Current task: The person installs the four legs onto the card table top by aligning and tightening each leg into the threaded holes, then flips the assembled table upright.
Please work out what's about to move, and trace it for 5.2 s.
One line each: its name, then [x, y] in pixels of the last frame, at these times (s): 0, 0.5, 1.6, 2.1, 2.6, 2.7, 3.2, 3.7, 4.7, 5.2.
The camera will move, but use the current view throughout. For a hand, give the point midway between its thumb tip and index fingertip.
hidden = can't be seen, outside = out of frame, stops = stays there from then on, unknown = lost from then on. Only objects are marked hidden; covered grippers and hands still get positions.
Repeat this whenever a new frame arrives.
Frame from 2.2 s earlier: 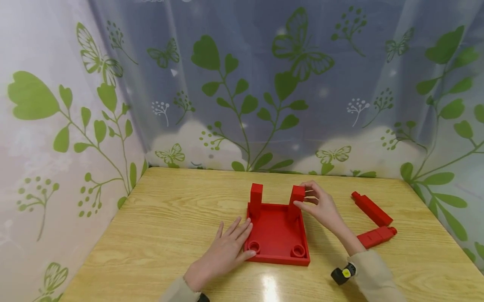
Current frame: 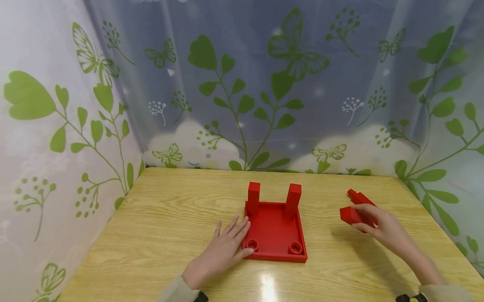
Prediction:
red table leg: [357, 216] [331, 217] [258, 226] [252, 231] stops
right hand: [346, 214] [326, 207] [257, 215] [250, 222] [249, 225] [250, 225] [247, 227] [243, 226] [246, 228] [247, 226]

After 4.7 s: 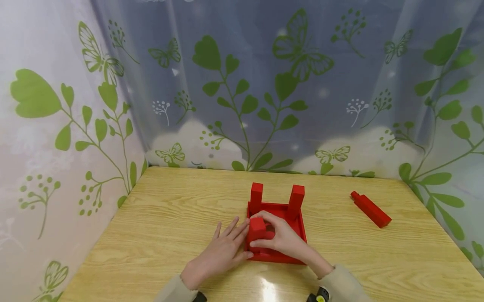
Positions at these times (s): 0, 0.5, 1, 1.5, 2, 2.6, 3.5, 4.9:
right hand: [249, 228] [250, 227] [255, 226] [250, 229] [255, 225] [248, 227] [253, 226] [313, 204]

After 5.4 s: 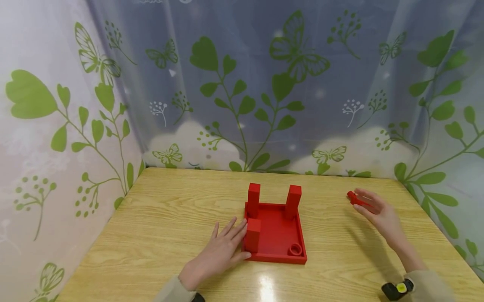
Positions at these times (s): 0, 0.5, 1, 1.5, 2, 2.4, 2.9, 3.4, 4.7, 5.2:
red table leg: [364, 204] [364, 204] [367, 209] [368, 205] [366, 200] [358, 202] [339, 213] [315, 221] [300, 238] [300, 238]
right hand: [349, 196] [361, 201] [367, 208] [369, 203] [367, 195] [357, 194] [334, 200] [313, 208] [295, 227] [297, 229]

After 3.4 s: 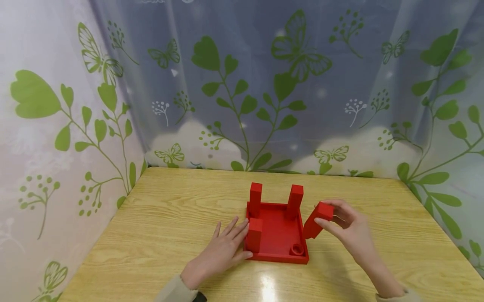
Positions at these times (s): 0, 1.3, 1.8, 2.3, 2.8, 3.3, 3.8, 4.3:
red table leg: [318, 221] [302, 238] stops
right hand: [315, 208] [297, 227] [299, 229] [290, 229] [298, 227] [294, 231] [294, 229] [301, 226]

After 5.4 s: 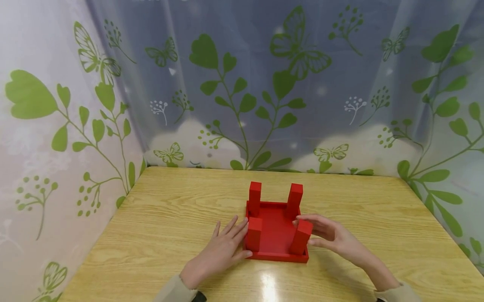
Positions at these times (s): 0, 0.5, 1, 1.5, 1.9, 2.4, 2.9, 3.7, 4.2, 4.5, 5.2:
red square table top: [276, 232] [276, 232] [276, 232] [276, 232] [276, 232] [276, 232] [276, 232] [276, 231] [274, 226] [274, 222] [270, 213]
red table leg: [294, 200] [294, 200] [294, 200] [294, 200] [294, 200] [294, 200] [294, 200] [294, 200] [295, 195] [295, 190] [288, 170]
red table leg: [253, 234] [253, 234] [253, 234] [253, 234] [253, 234] [253, 234] [253, 234] [254, 234] [250, 232] [248, 228] [240, 203]
red table leg: [301, 237] [301, 237] [301, 237] [301, 237] [301, 237] [301, 237] [301, 237] [301, 237] [301, 235] [300, 230] [293, 202]
right hand: [300, 225] [296, 225] [298, 225] [297, 226] [303, 224] [305, 207] [301, 209] [296, 218] [297, 212] [298, 209] [295, 204]

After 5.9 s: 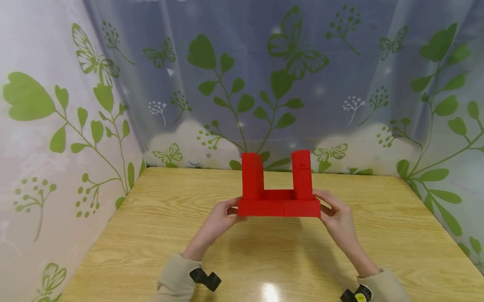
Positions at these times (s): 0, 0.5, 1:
red square table top: [278, 204] [283, 194] hidden
red table leg: [251, 176] [257, 156] hidden
red table leg: [302, 174] [307, 157] hidden

